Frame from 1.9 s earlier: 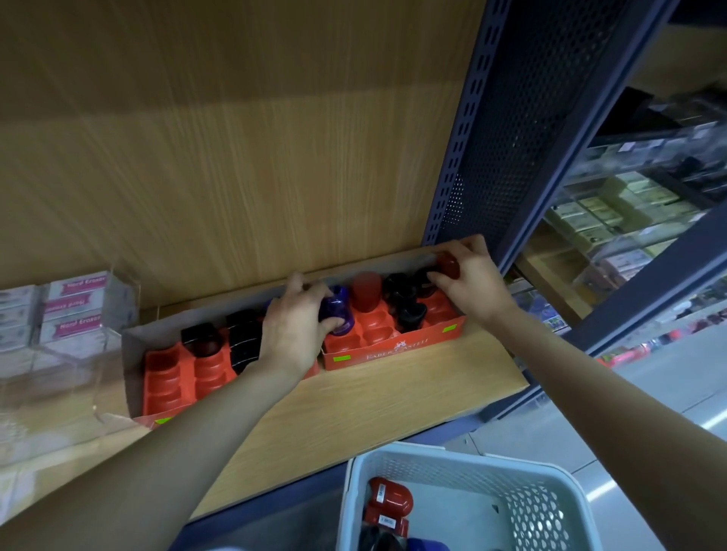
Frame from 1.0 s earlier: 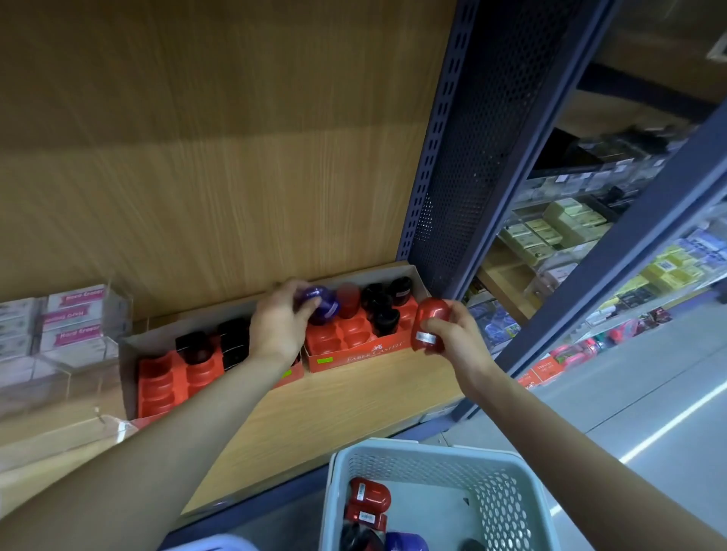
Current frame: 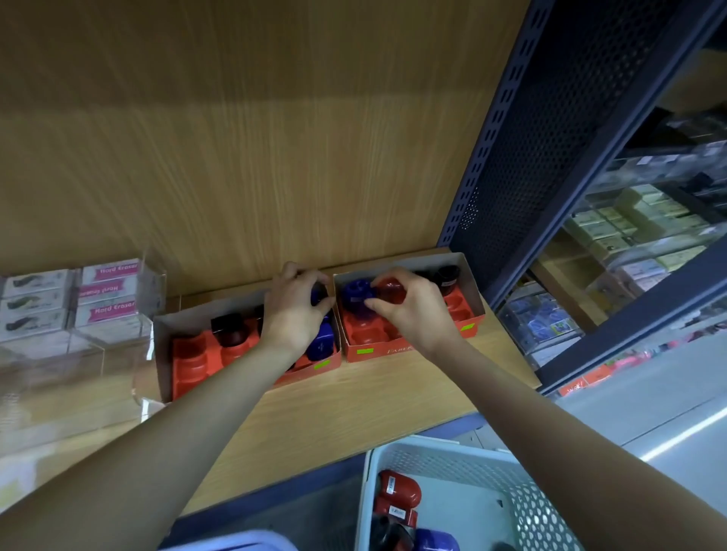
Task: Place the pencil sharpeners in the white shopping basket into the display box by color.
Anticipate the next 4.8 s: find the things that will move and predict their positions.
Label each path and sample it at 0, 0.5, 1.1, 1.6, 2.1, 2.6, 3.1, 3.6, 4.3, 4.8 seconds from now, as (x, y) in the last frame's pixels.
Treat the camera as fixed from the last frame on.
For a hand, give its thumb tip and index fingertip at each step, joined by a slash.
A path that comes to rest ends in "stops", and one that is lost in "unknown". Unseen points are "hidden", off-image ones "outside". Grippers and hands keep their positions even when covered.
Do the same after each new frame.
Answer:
red oval pencil sharpener: (390, 292) (392, 294) (417, 295) (394, 304) stops
blue oval pencil sharpener: (436, 541) (436, 541) (436, 541) (436, 541) (436, 541) (443, 550) (457, 534) (434, 471) (239, 413) (333, 351)
black oval pencil sharpener: (503, 548) (503, 548) (503, 548) (503, 548) (503, 548) (502, 545) (500, 542) (517, 467) (386, 404) (460, 279)
left hand: (331, 294)/(326, 280) (345, 299)/(338, 286) (384, 343)/(380, 308) (367, 361)/(371, 351) (422, 469)/(422, 458) outside/(445, 525) (461, 544)/(455, 524) (441, 474)/(448, 456) (255, 430)/(247, 394) (342, 364)/(337, 335)
right hand: (366, 296)/(374, 280) (377, 315)/(386, 277) (426, 299)/(429, 277) (404, 316)/(399, 299) (502, 451)/(488, 441) outside/(478, 522) (488, 533)/(503, 533) (522, 481)/(521, 450) (384, 422)/(396, 383) (460, 289)/(475, 267)

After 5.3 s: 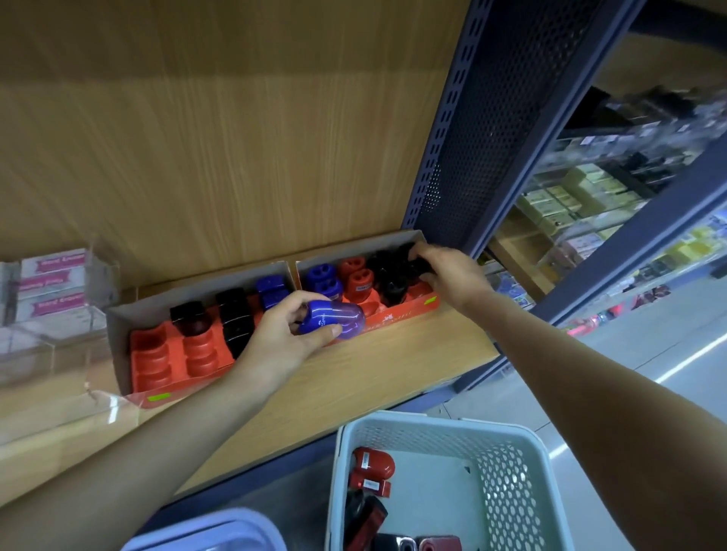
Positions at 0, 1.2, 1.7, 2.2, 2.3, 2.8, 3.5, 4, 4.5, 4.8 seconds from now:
red oval pencil sharpener: (374, 462) (374, 462) (374, 462) (370, 460) (368, 460) (411, 458) (370, 357) (250, 346) (267, 296) (274, 304)
red flat pencil sharpener: (370, 485) (370, 485) (370, 485) (369, 482) (367, 481) (395, 478) (298, 399) (196, 421) (129, 319) (129, 325)
left hand: (341, 329)/(335, 305) (322, 353)/(324, 315) (342, 435)/(354, 418) (358, 463)/(363, 397) (356, 463)/(363, 400) (363, 449)/(367, 412) (315, 412)/(296, 384) (230, 416)/(210, 394) (147, 318)/(118, 300) (144, 322)/(126, 304)
right hand: (427, 273)/(411, 254) (348, 313)/(337, 291) (421, 405)/(411, 396) (375, 491)/(376, 447) (371, 493)/(375, 448) (401, 476)/(403, 450) (337, 403)/(334, 358) (220, 389)/(227, 351) (259, 310)/(256, 307) (268, 319)/(264, 320)

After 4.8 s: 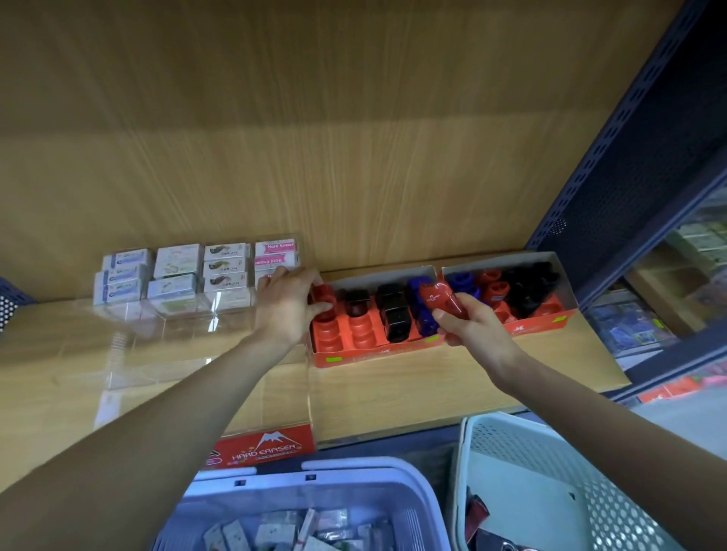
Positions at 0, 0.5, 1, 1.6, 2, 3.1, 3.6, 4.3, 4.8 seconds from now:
red oval pencil sharpener: (441, 299) (439, 308) (426, 308) (447, 315) (449, 320) (498, 311) stops
red flat pencil sharpener: (323, 300) (325, 299) (373, 327) (330, 295) (333, 295) (323, 306) stops
red flat pencil sharpener: (475, 517) (475, 517) (475, 517) (475, 517) (475, 517) (475, 517) (475, 517) (484, 509) (528, 483)
red flat pencil sharpener: outside outside outside outside outside outside outside outside (561, 500)
black oval pencil sharpener: (459, 496) (459, 496) (459, 496) (459, 496) (459, 496) (459, 496) hidden hidden (512, 500)
left hand: (331, 299)/(319, 284) (332, 295)/(321, 266) (375, 339)/(377, 315) (328, 302)/(327, 279) (320, 300)/(323, 285) (432, 358)/(443, 322) (535, 465)/(541, 457) (474, 508)/(475, 489) (529, 476)/(514, 459)
right hand: (433, 311)/(431, 311) (432, 320)/(428, 318) (404, 317)/(402, 301) (433, 325)/(442, 304) (432, 334)/(439, 317) (506, 313)/(501, 291) (586, 460)/(572, 455) outside/(532, 544) (554, 490)/(548, 488)

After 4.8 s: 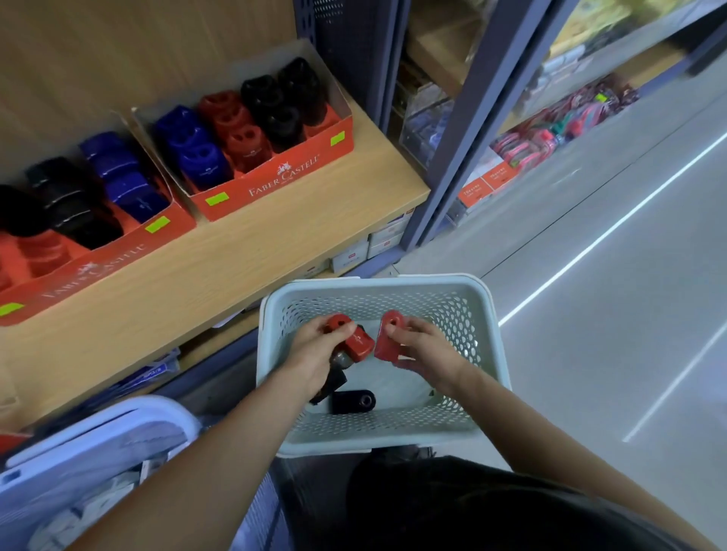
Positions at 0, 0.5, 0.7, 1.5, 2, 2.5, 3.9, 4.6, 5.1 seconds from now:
red flat pencil sharpener: (350, 336) (336, 306) (310, 293) (236, 173) (245, 172) (241, 177) outside outside outside
red flat pencil sharpener: (390, 335) (380, 301) (368, 267) (367, 70) (346, 71) (363, 80) outside outside outside
black oval pencil sharpener: (342, 358) (348, 287) (328, 266) (321, 91) (315, 99) (320, 111) stops
left hand: (357, 327)/(346, 316) (345, 295)/(347, 283) (317, 280)/(321, 268) (265, 165)/(247, 148) (264, 158)/(255, 143) (263, 166)/(251, 148) outside outside outside
right hand: (384, 329)/(383, 328) (364, 300)/(367, 286) (338, 278)/(343, 252) (330, 97)/(338, 78) (323, 108)/(319, 79) (350, 100)/(342, 57) outside outside (123, 292)/(80, 268)

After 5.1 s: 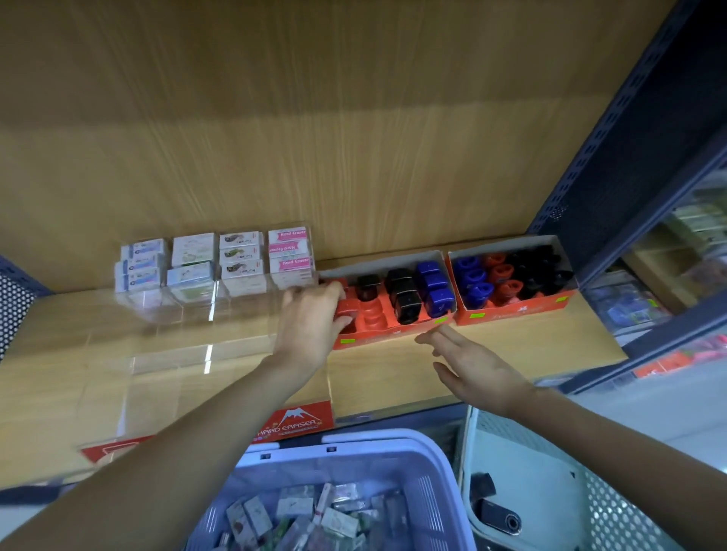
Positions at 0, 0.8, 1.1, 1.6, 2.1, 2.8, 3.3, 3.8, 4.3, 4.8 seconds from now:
black flat pencil sharpener: (482, 486) (482, 486) (482, 486) (489, 490) (543, 444) (466, 357) (332, 325) (310, 326) (298, 314) (370, 299)
black flat pencil sharpener: (500, 518) (500, 518) (500, 518) (499, 524) (562, 478) (543, 362) (398, 289) (373, 293) stops
left hand: (352, 309)/(344, 291) (507, 422)/(507, 416) (510, 465)/(506, 443) (491, 506)/(478, 477) (558, 442)/(537, 428) (459, 356)/(453, 337) (335, 319)/(338, 310) (315, 317)/(308, 301) (302, 315)/(298, 310) (371, 297)/(362, 276)
right hand: (436, 360)/(413, 336) (584, 452)/(568, 444) (518, 503)/(515, 488) (508, 534)/(506, 515) (566, 478)/(567, 458) (529, 355)/(526, 338) (388, 291)/(388, 280) (382, 298)/(369, 278) (384, 304)/(374, 287) (429, 307)/(411, 288)

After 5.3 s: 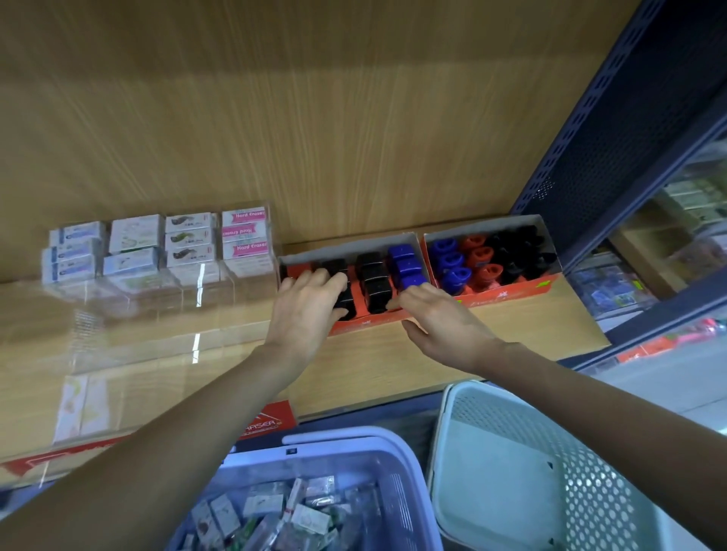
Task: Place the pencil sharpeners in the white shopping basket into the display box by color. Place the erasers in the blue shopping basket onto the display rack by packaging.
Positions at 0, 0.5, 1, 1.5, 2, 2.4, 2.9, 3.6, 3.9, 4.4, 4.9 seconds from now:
blue shopping basket: (295, 502) (295, 502) outside outside outside outside stops
handful of white-sleeved erasers: hidden hidden hidden hidden hidden hidden outside outside outside outside (1, 433)
left hand: (347, 302)/(343, 280) (305, 386)/(300, 357) outside outside outside/(56, 533) outside/(83, 548) outside outside outside outside outside/(9, 379)
right hand: (405, 319)/(387, 302) (391, 353)/(373, 339) (336, 533)/(326, 488) (362, 520)/(361, 456) outside/(311, 492) outside/(308, 529) outside/(309, 550) outside/(287, 547) outside (6, 543)/(0, 491) (85, 351)/(57, 329)

